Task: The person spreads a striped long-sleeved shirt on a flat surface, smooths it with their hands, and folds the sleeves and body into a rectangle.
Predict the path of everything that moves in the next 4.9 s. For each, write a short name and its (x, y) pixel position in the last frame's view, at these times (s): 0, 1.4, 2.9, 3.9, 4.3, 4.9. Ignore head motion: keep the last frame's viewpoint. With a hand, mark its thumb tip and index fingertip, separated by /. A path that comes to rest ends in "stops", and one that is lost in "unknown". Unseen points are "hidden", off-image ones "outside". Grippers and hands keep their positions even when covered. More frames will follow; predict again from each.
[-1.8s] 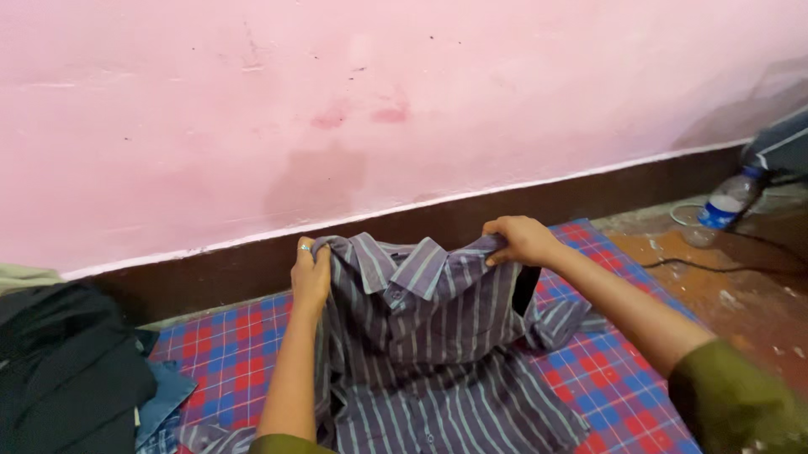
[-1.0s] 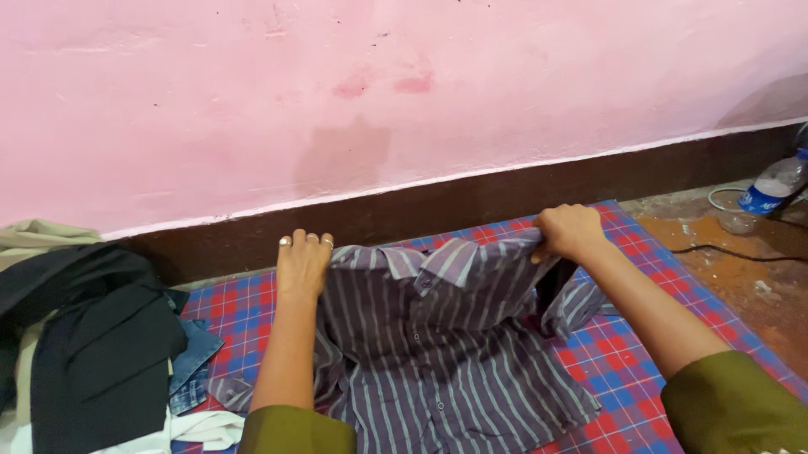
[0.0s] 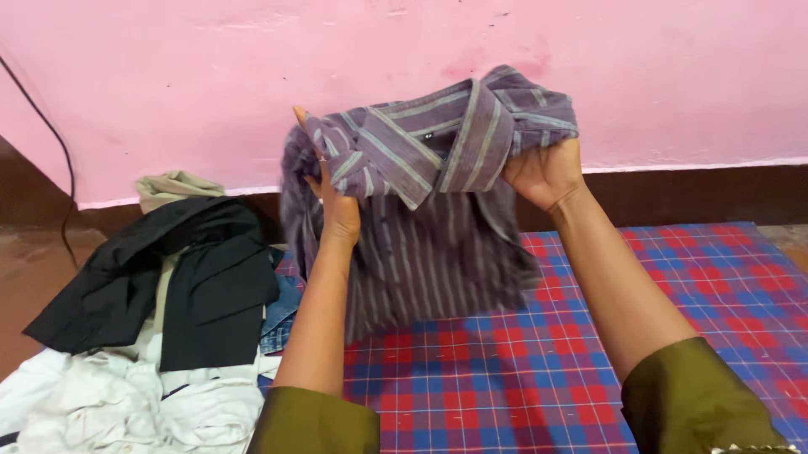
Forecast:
purple striped long-sleeved shirt: (423, 221) (421, 288) (503, 279) (479, 304) (489, 299) (488, 297)
left hand: (347, 167)/(336, 144) (390, 297)/(398, 277) (425, 301)/(430, 267) (375, 318)/(381, 295) (375, 324)/(386, 297) (381, 307)/(383, 303)
right hand: (547, 102)/(503, 96) (554, 274)/(544, 273) (535, 305)/(551, 281) (607, 360)/(624, 356) (672, 354)/(696, 360) (645, 342)/(662, 339)

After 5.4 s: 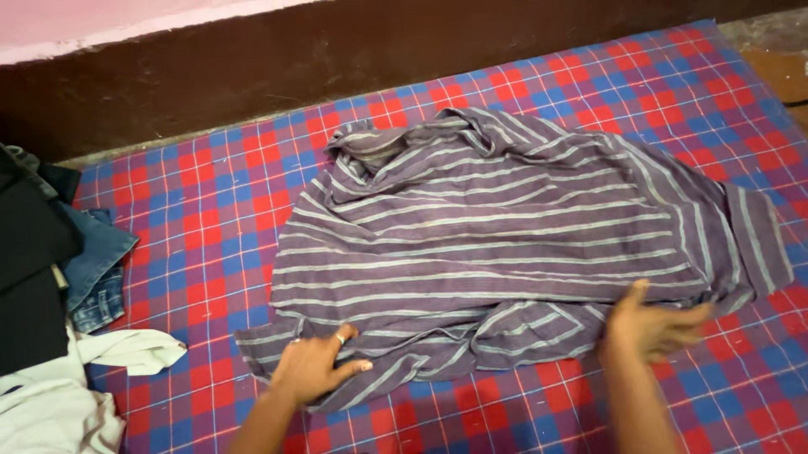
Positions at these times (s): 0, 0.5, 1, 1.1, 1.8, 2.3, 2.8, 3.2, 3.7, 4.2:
purple striped long-sleeved shirt: (499, 246) (516, 261) (507, 259) (503, 257) (503, 263) (505, 262) (496, 238) stops
left hand: (367, 362)/(353, 336) (402, 390)/(388, 364) (341, 252)/(321, 230) (347, 236)/(329, 208) (377, 189)/(357, 156) (351, 165)/(327, 154) (336, 199)/(301, 178) (318, 200)/(301, 199) (307, 252)/(294, 264) (309, 273)/(279, 269)
right hand: (636, 285)/(714, 312) (654, 315)/(649, 297) (467, 241)/(466, 209) (469, 246)/(466, 214) (490, 243)/(477, 222) (535, 162)/(554, 144) (497, 183)/(504, 141) (477, 213)/(478, 178) (478, 209)/(483, 174) (449, 267)/(456, 240)

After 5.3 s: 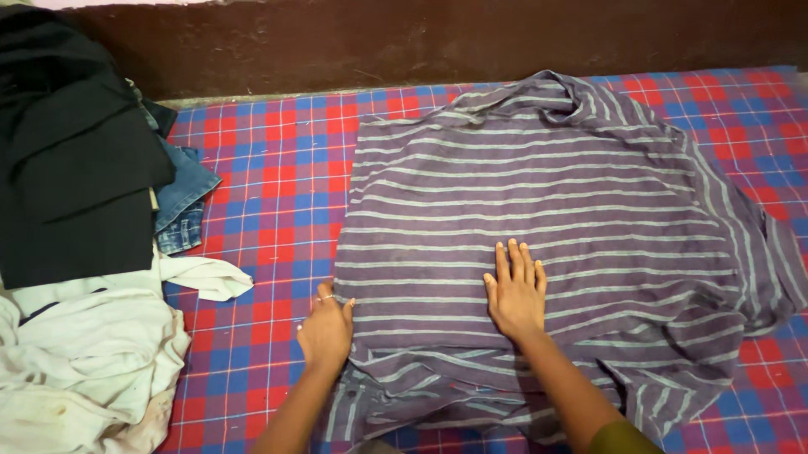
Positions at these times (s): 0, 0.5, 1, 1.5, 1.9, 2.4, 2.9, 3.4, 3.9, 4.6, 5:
purple striped long-sleeved shirt: (543, 252) (536, 249) (536, 249) (536, 249) (536, 250) (531, 238) (518, 248) (518, 248) (518, 248) (518, 248) (521, 254)
left hand: (354, 301)/(328, 284) (409, 239)/(393, 203) (418, 238)/(391, 205) (361, 180)/(334, 180) (389, 192)/(358, 178) (347, 155)/(307, 135) (404, 228)/(395, 199) (405, 225)/(394, 197) (419, 281)/(409, 249) (389, 258)/(370, 246) (352, 267)/(341, 264)
right hand: (487, 275)/(501, 242) (484, 275)/(496, 249) (487, 272)/(495, 247) (493, 272)/(499, 254) (490, 275)/(495, 257) (489, 271)/(493, 254) (488, 265)/(494, 249) (640, 271)/(669, 249) (676, 310)/(709, 291) (615, 284)/(630, 254) (614, 285)/(630, 257)

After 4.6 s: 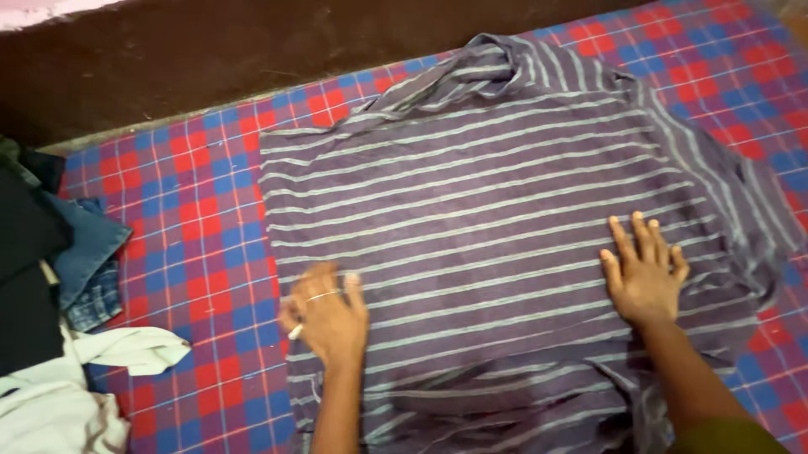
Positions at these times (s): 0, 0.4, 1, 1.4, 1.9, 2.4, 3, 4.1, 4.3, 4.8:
left hand: (354, 278)/(331, 267) (317, 290)/(303, 290) (321, 244)/(299, 215) (337, 260)/(317, 227) (452, 237)/(436, 202) (497, 255)/(482, 222) (500, 255)/(484, 220) (393, 262)/(373, 230) (390, 278)/(372, 247) (418, 325)/(396, 286)
right hand: (604, 254)/(615, 219) (603, 255)/(615, 221) (596, 238)/(608, 205) (538, 223)/(542, 190) (535, 223)/(541, 187) (705, 202)/(699, 179) (659, 178)/(660, 146) (633, 247)/(636, 207) (636, 251)/(642, 213) (620, 285)/(628, 242)

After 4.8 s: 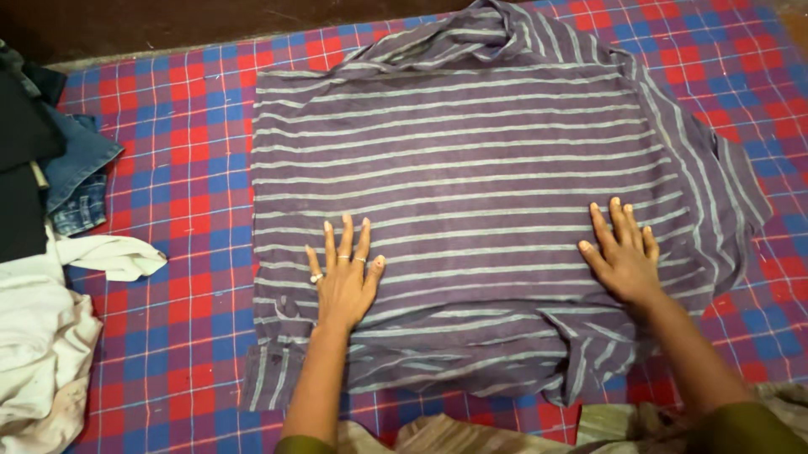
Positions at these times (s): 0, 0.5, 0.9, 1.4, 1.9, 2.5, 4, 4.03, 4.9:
purple striped long-sleeved shirt: (480, 195) (480, 195) (488, 190) (486, 186) (486, 180) (484, 179) (485, 174) (486, 177) (478, 185)
left hand: (384, 257)/(367, 218) (418, 335)/(412, 316) (414, 269)/(392, 259) (423, 346)/(401, 297) (363, 279)/(359, 272) (375, 321)/(365, 305) (260, 293)/(261, 270) (269, 307)/(272, 289) (342, 220)/(314, 191)
right hand: (584, 244)/(598, 205) (534, 336)/(527, 311) (564, 283)/(568, 266) (562, 264)/(563, 246) (602, 219)/(600, 217) (518, 330)/(501, 290) (700, 228)/(694, 242) (694, 230)/(687, 244) (632, 204)/(639, 172)

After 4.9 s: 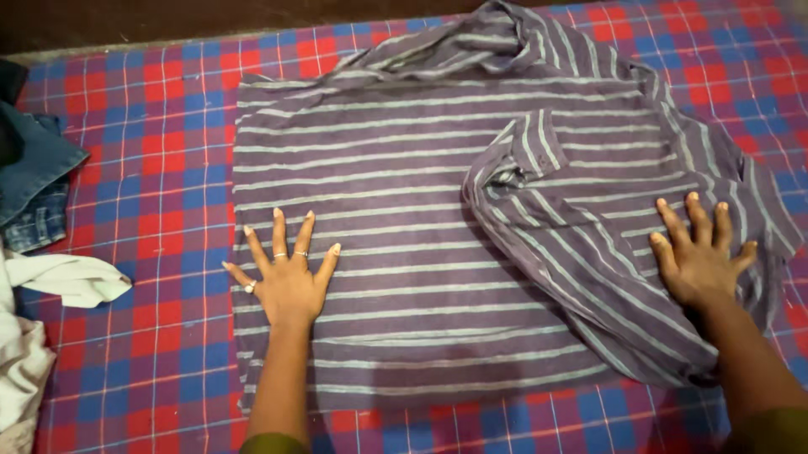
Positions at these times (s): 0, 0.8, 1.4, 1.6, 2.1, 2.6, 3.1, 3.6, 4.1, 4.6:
purple striped long-sleeved shirt: (486, 212) (480, 185) (482, 171) (483, 181) (498, 186) (501, 189) (504, 210) (505, 205) (496, 203) (497, 202)
left hand: (337, 250)/(308, 218) (357, 223)/(338, 184) (356, 243)/(338, 203) (378, 331)/(379, 284) (392, 348)/(389, 299) (378, 360)/(384, 357) (280, 321)/(231, 321) (277, 325)/(228, 327) (389, 323)/(380, 282) (390, 325)/(380, 284)
right hand: (654, 242)/(663, 207) (611, 216)/(620, 180) (657, 222)/(656, 191) (686, 305)/(687, 254) (714, 275)/(763, 279) (749, 294)/(799, 279) (628, 292)/(616, 274) (665, 292)/(661, 281) (684, 258)/(691, 256) (710, 258)/(731, 234)

